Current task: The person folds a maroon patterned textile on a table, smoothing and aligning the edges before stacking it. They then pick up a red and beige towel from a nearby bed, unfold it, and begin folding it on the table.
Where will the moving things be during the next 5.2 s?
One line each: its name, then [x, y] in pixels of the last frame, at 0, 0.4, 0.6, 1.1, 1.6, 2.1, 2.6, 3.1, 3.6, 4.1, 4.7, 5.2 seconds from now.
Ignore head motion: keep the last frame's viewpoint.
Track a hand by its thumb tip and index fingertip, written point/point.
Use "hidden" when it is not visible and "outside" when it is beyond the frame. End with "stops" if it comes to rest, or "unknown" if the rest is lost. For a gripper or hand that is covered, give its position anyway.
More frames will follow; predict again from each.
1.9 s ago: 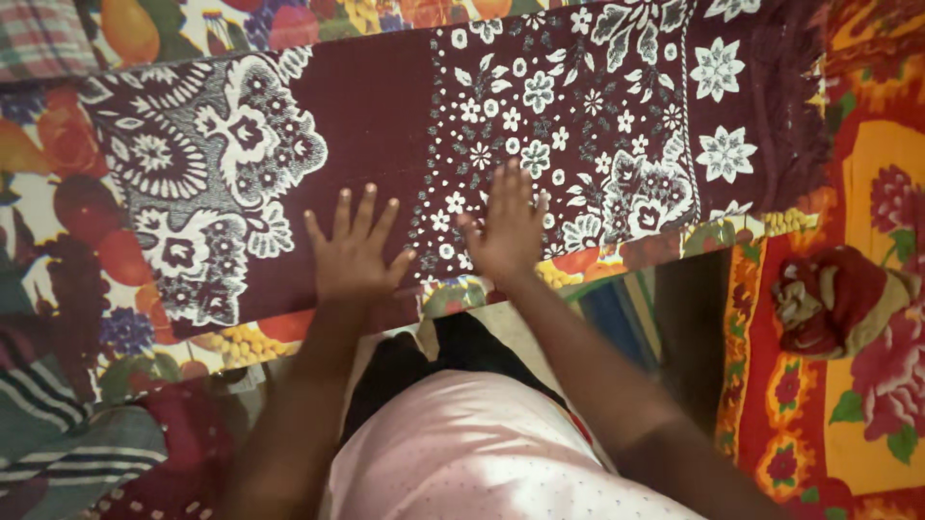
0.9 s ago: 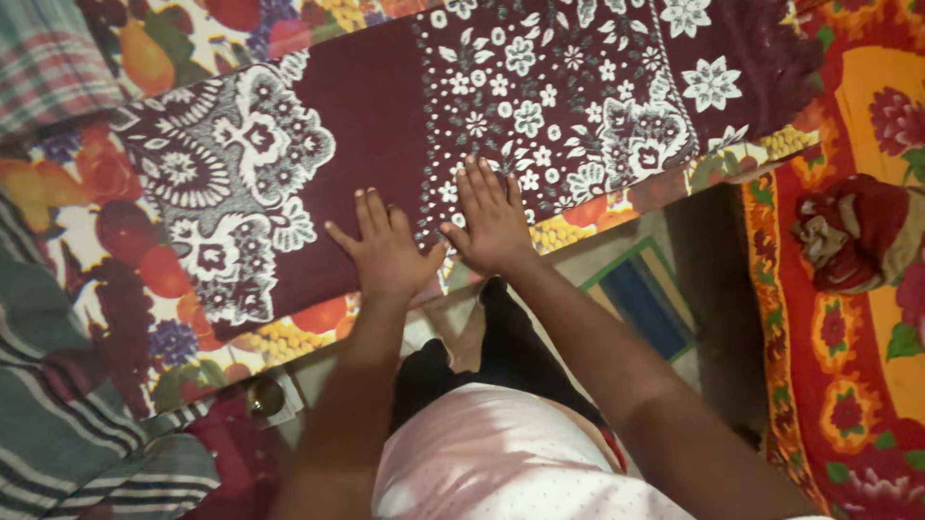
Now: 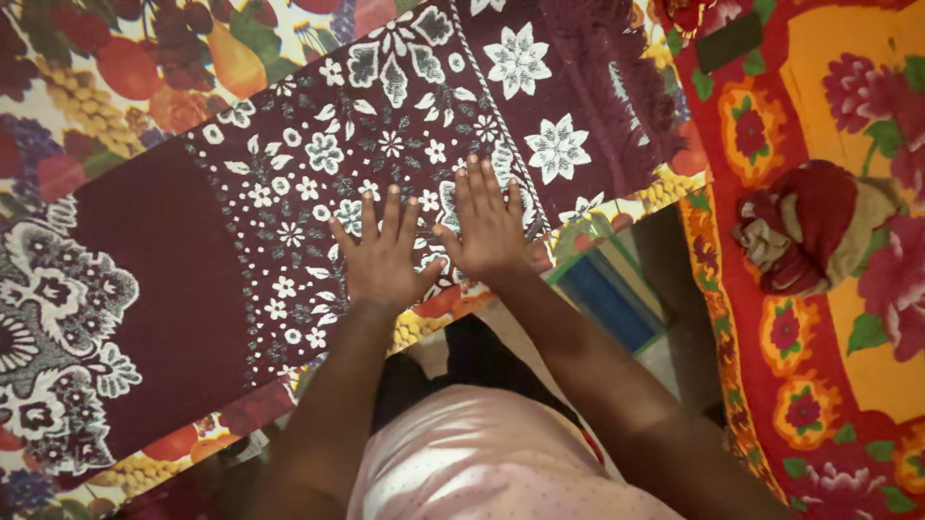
left hand: [441, 267]/[411, 198] [476, 246]/[457, 182] [491, 253]/[469, 182] [528, 231]/[510, 155] [528, 232]/[522, 156] [513, 232]/[509, 166] [509, 228]/[508, 169] [511, 234]/[506, 166] [515, 203]/[492, 139] [427, 112]/[410, 47] [442, 122]/[394, 47] [437, 119]/[393, 39]
right hand: [438, 225]/[463, 169] [461, 220]/[476, 168] [483, 212]/[502, 156] [519, 177]/[547, 130] [529, 155]/[566, 108] [529, 135]/[581, 84] [508, 167]/[522, 115] [504, 161]/[526, 101] [517, 122]/[552, 59] [420, 113]/[426, 48] [446, 36]/outside [413, 84]/[424, 16]

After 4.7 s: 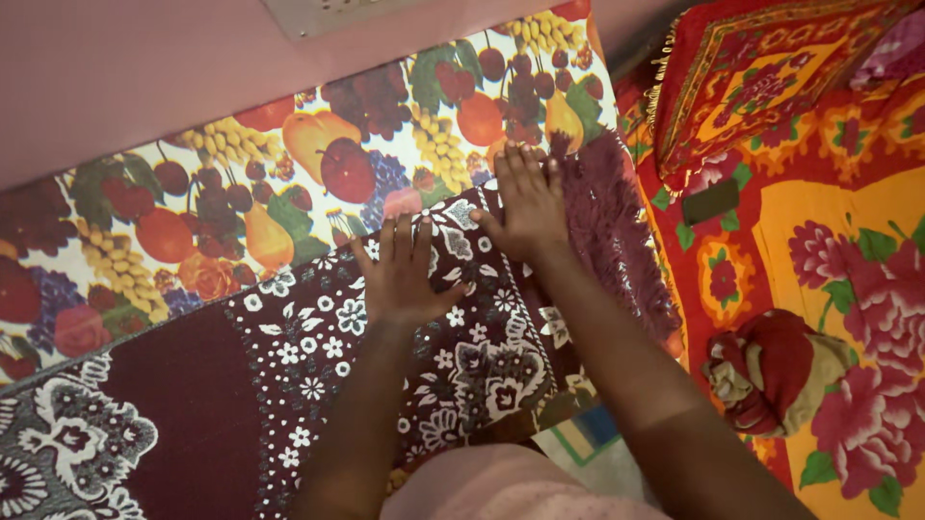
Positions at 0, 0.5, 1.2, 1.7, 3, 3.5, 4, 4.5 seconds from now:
left hand: [465, 290]/[420, 219] [460, 288]/[419, 213] [458, 278]/[419, 206] [460, 277]/[422, 205] [568, 238]/[556, 173] [569, 347]/[562, 300] [544, 387]/[528, 337] [517, 413]/[495, 359]
right hand: [472, 212]/[501, 152] [439, 259]/[451, 194] [522, 201]/[549, 147] [535, 224]/[578, 173] [592, 298]/[614, 258] [544, 349]/[564, 296] [522, 360]/[537, 304] [521, 347]/[537, 298]

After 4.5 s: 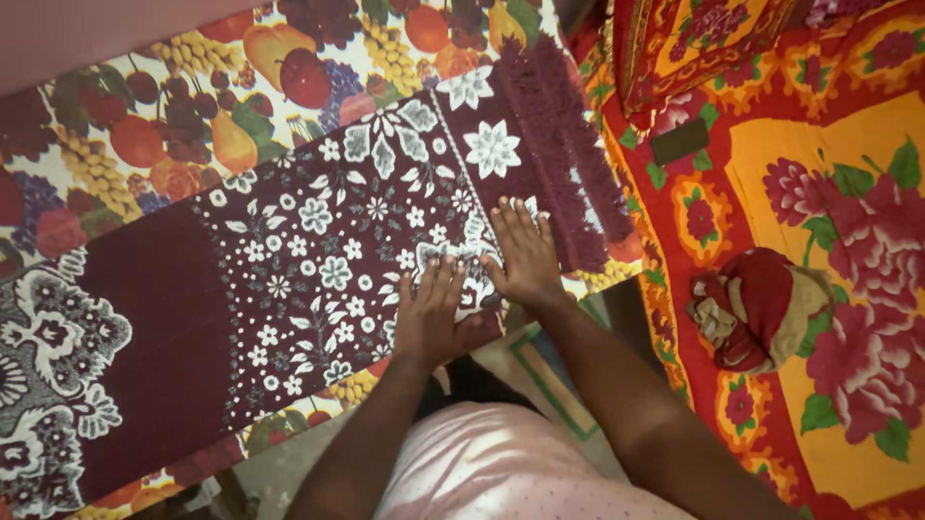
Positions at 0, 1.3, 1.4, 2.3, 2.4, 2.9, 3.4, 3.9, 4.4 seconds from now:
left hand: [482, 316]/[460, 266] [487, 256]/[486, 198] [474, 231]/[467, 175] [453, 152]/[440, 93] [446, 132]/[421, 74] [506, 176]/[498, 118] [492, 185]/[476, 132] [481, 169]/[467, 112] [464, 166]/[440, 110]

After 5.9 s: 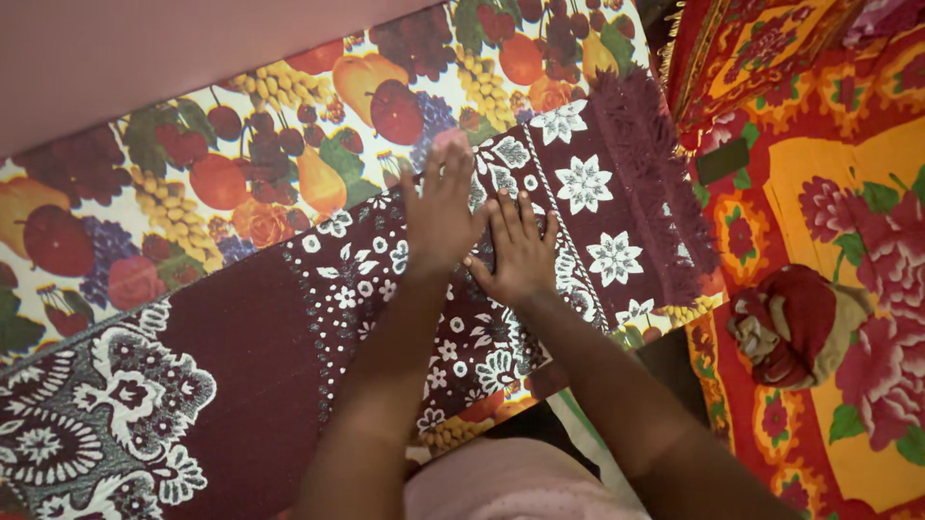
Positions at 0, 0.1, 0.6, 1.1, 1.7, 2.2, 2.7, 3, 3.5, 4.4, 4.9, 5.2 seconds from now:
left hand: [491, 201]/[466, 145] [506, 228]/[490, 178] [505, 216]/[497, 161] [450, 255]/[418, 204] [377, 400]/[313, 376] [415, 442]/[368, 417] [391, 430]/[357, 401] [389, 459]/[344, 426] [317, 503]/[245, 490] [245, 512]/[174, 504] [201, 484]/[143, 457] [179, 487]/[108, 469]
right hand: [469, 260]/[495, 199] [477, 265]/[499, 204] [470, 259]/[497, 199] [471, 260]/[495, 202] [487, 272]/[516, 216] [416, 433]/[420, 374] [377, 453]/[371, 395] [380, 466]/[370, 404] [378, 463]/[372, 400] [289, 488]/[272, 428] [216, 478]/[191, 424] [203, 478]/[186, 416]

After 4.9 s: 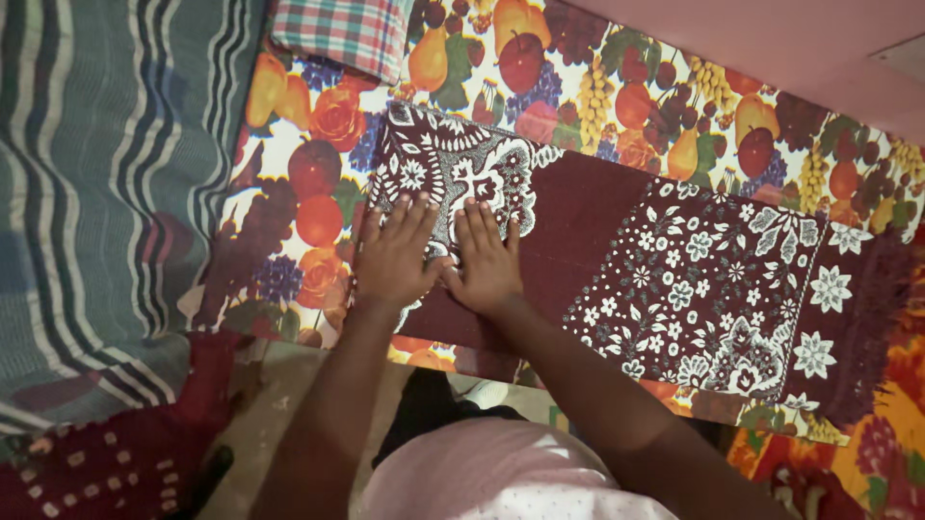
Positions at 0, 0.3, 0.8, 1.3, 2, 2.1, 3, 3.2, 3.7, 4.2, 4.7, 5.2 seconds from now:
maroon textile with white floral pattern: [624, 272] [624, 272] [624, 272] [624, 272] [624, 272] [624, 272] [624, 272] [627, 264] [629, 263] [666, 256] [751, 210] outside
left hand: [450, 258]/[431, 205] [440, 246]/[403, 191] [493, 197]/[486, 142] [501, 193]/[488, 138] [495, 183]/[483, 134] [496, 184]/[480, 136] [672, 206]/[669, 150] [664, 210]/[650, 168] [657, 207]/[641, 179] [692, 187]/[688, 149] [736, 47]/[733, 4] outside
right hand: [445, 265]/[465, 212] [446, 255]/[475, 203] [474, 228]/[498, 172] [570, 210]/[616, 172] [605, 270]/[646, 237] [619, 284]/[662, 254] [607, 402]/[614, 403] [604, 383]/[591, 393] [621, 358]/[607, 369] [658, 344]/[656, 350] [801, 308]/[822, 281] outside

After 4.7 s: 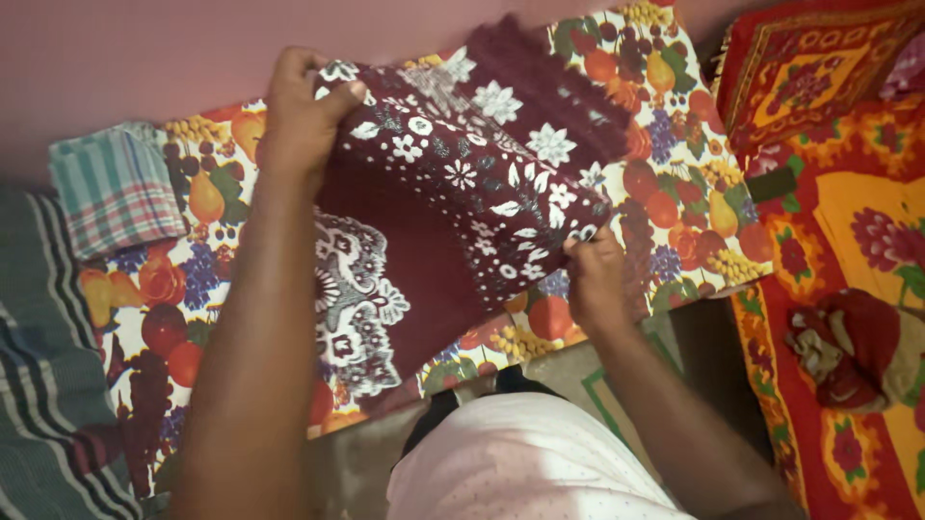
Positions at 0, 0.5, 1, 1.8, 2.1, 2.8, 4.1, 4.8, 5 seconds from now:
maroon textile with white floral pattern: [455, 195] [485, 126] [487, 241] [525, 259] [551, 262] [544, 265] [467, 213] [464, 197] [461, 192]
left hand: [358, 93]/[331, 70] outside [235, 251]/[196, 238] [329, 298]/[264, 283] [366, 316]/[283, 314] [381, 353]/[287, 363] [352, 117]/[297, 88] [393, 175]/[347, 148] [408, 246]/[368, 225]
right hand: [567, 240]/[568, 209] [707, 134]/[743, 64] [696, 127]/[717, 68] [729, 74]/[708, 50] [792, 89]/[777, 50] [769, 76]/[746, 24] [525, 64]/[530, 72] [533, 153]/[548, 138] [548, 217]/[562, 213]

